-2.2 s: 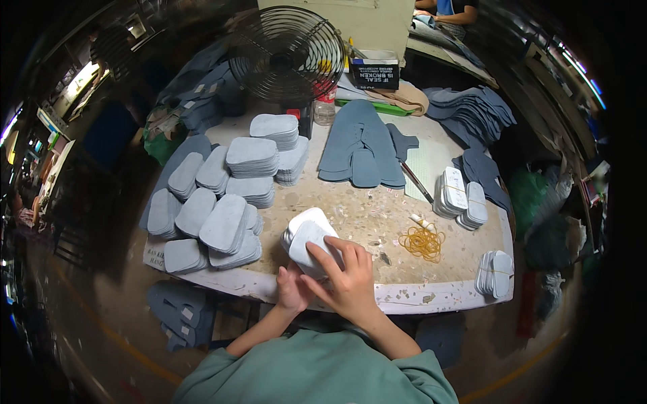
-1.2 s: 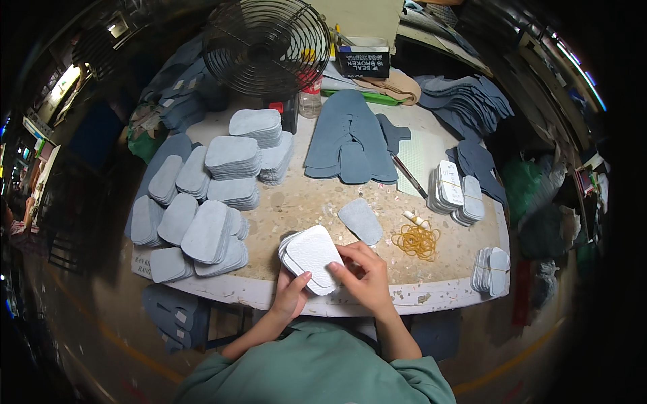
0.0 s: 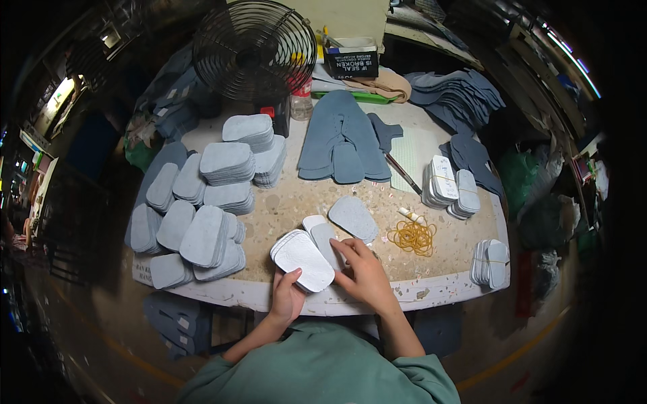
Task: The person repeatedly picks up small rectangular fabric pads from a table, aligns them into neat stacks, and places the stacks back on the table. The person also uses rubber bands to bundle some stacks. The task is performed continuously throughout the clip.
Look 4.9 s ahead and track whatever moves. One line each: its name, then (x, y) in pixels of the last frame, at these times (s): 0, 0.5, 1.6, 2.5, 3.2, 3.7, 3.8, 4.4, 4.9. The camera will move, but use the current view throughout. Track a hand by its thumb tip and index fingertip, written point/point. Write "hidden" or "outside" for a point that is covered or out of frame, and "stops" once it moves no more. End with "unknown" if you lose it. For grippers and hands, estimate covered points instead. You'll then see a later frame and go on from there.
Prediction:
right hand: (332, 272)/(333, 241) (349, 259)/(348, 230) (348, 255)/(348, 237) (347, 258)/(346, 242) (353, 249)/(354, 230) (361, 244)/(361, 225) (342, 255)/(343, 236) (331, 268)/(330, 250) (329, 269)/(328, 251)

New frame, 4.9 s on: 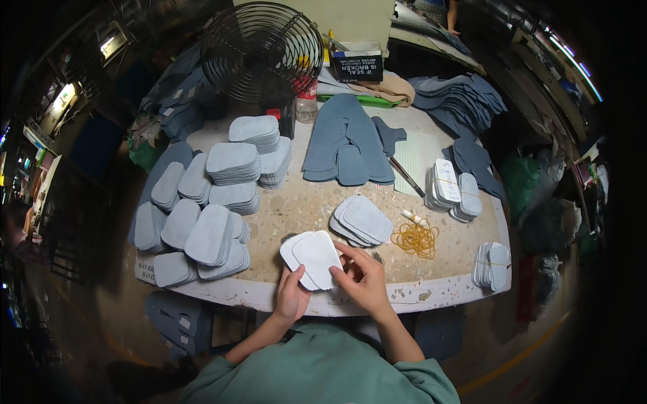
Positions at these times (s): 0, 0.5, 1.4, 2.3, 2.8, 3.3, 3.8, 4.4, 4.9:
right hand: (333, 270)/(332, 252) (337, 267)/(335, 252) (350, 254)/(352, 241) (345, 264)/(343, 245) (355, 253)/(360, 229) (370, 240)/(370, 231) (373, 241)/(372, 229) (356, 256)/(356, 237) (355, 257)/(357, 236)

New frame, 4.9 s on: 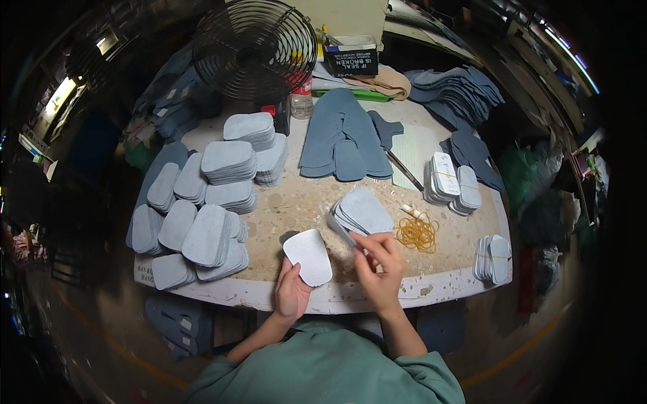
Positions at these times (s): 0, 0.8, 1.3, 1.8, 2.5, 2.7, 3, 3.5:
stack of light grey fabric pads: (307, 258) (356, 215) (336, 234) (313, 251) (308, 261) (308, 260) (307, 262) (280, 205)
left hand: (299, 264)/(304, 238) (302, 268)/(310, 248) (300, 268)/(294, 246) (317, 278)/(279, 225) (327, 285)/(280, 235) (317, 285)/(282, 229) (313, 285)/(282, 230) (330, 287)/(328, 275)
right hand: (355, 254)/(356, 232) (373, 223)/(376, 212) (332, 243)/(345, 215) (324, 277)/(315, 225) (324, 266)/(313, 215) (316, 284)/(308, 222) (316, 287)/(301, 228) (280, 190)/(286, 177)

